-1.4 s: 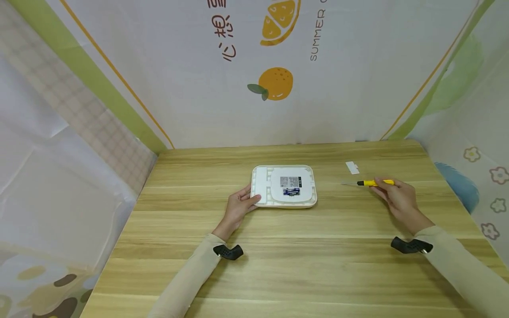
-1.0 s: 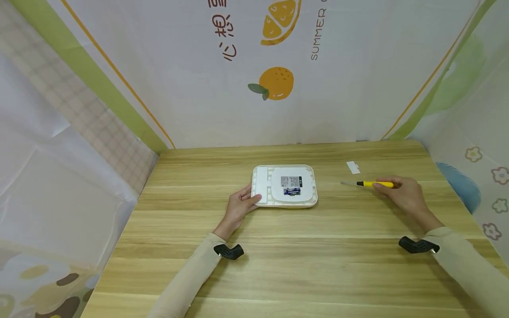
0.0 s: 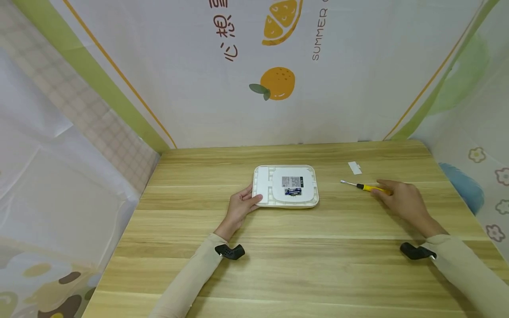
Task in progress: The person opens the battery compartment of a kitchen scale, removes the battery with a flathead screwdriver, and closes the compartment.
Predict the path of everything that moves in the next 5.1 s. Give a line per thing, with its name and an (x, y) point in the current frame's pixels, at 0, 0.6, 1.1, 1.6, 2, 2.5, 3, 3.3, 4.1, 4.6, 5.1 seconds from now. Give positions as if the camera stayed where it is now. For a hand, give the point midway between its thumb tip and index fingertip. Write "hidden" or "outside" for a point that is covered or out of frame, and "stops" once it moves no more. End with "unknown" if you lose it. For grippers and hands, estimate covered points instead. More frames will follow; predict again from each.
small dark blue battery: (293, 190) (293, 190) (293, 190) (293, 190) (293, 190) (294, 189) (293, 190) (293, 189) (323, 165) (327, 172) (327, 174)
right hand: (371, 186) (358, 179) (330, 176) (305, 185) (298, 190) (295, 191) (295, 191) (297, 189) (324, 166) (330, 173) (329, 177)

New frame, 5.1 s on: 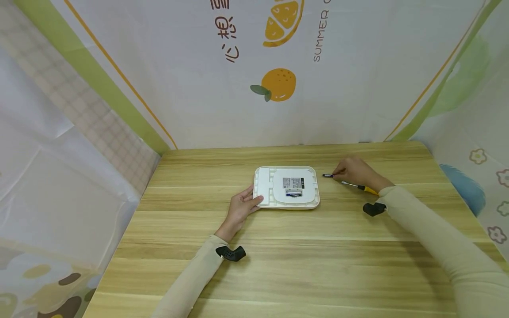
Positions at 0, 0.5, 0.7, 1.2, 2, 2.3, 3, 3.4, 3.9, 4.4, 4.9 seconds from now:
small dark blue battery: (294, 194) (294, 194) (294, 194) (294, 194) (293, 195) (293, 195) (294, 195) (294, 194) (304, 183) (321, 174) (326, 180)
right hand: (330, 178) (331, 177) (332, 175) (323, 179) (293, 195) (293, 197) (293, 196) (294, 195) (304, 184) (322, 175) (327, 182)

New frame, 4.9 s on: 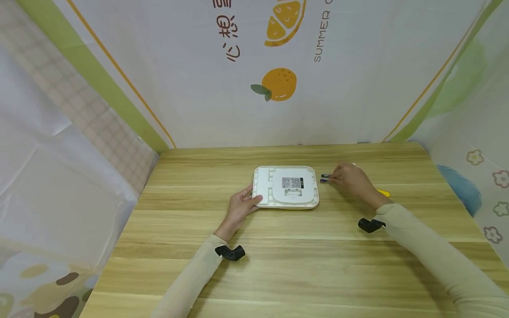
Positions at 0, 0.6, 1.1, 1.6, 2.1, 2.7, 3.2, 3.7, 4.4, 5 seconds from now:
white plastic battery cover: (355, 169) (355, 169) (355, 169) (355, 169) (354, 168) (354, 169) (358, 160) (346, 149) (307, 163) (292, 186)
right hand: (326, 182) (325, 184) (332, 175) (349, 159) (354, 169) (356, 167) (360, 158) (346, 146) (308, 167) (291, 192)

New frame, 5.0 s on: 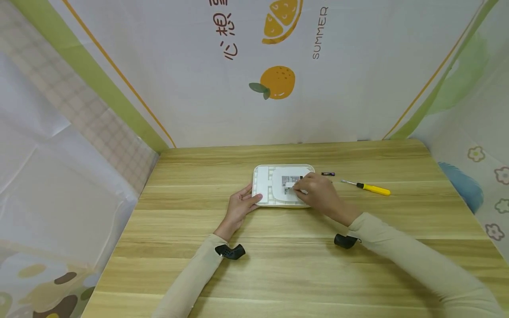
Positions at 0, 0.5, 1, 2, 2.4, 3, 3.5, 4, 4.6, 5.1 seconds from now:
right hand: (290, 190) (289, 196) (288, 195) (288, 199) (287, 199) (304, 186) (316, 188) (309, 195) (307, 192) (308, 187)

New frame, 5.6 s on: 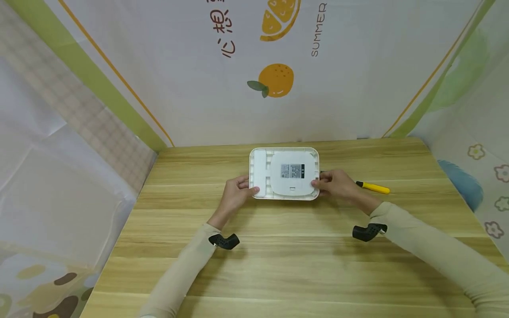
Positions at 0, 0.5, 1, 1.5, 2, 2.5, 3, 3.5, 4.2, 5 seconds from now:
yellow and white kitchen scale: (284, 174) (284, 172) (283, 166) (285, 178) (286, 185) (287, 192) (287, 195) (287, 197) stops
left hand: (252, 182) (250, 180) (250, 175) (250, 181) (251, 185) (249, 189) (251, 191) stops

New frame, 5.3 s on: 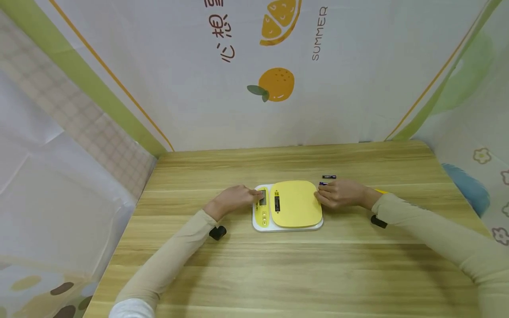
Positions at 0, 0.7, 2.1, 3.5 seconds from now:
left hand: (253, 199) (250, 190) (250, 204) (263, 225)
right hand: (315, 195) (322, 216) (314, 217) (300, 175)

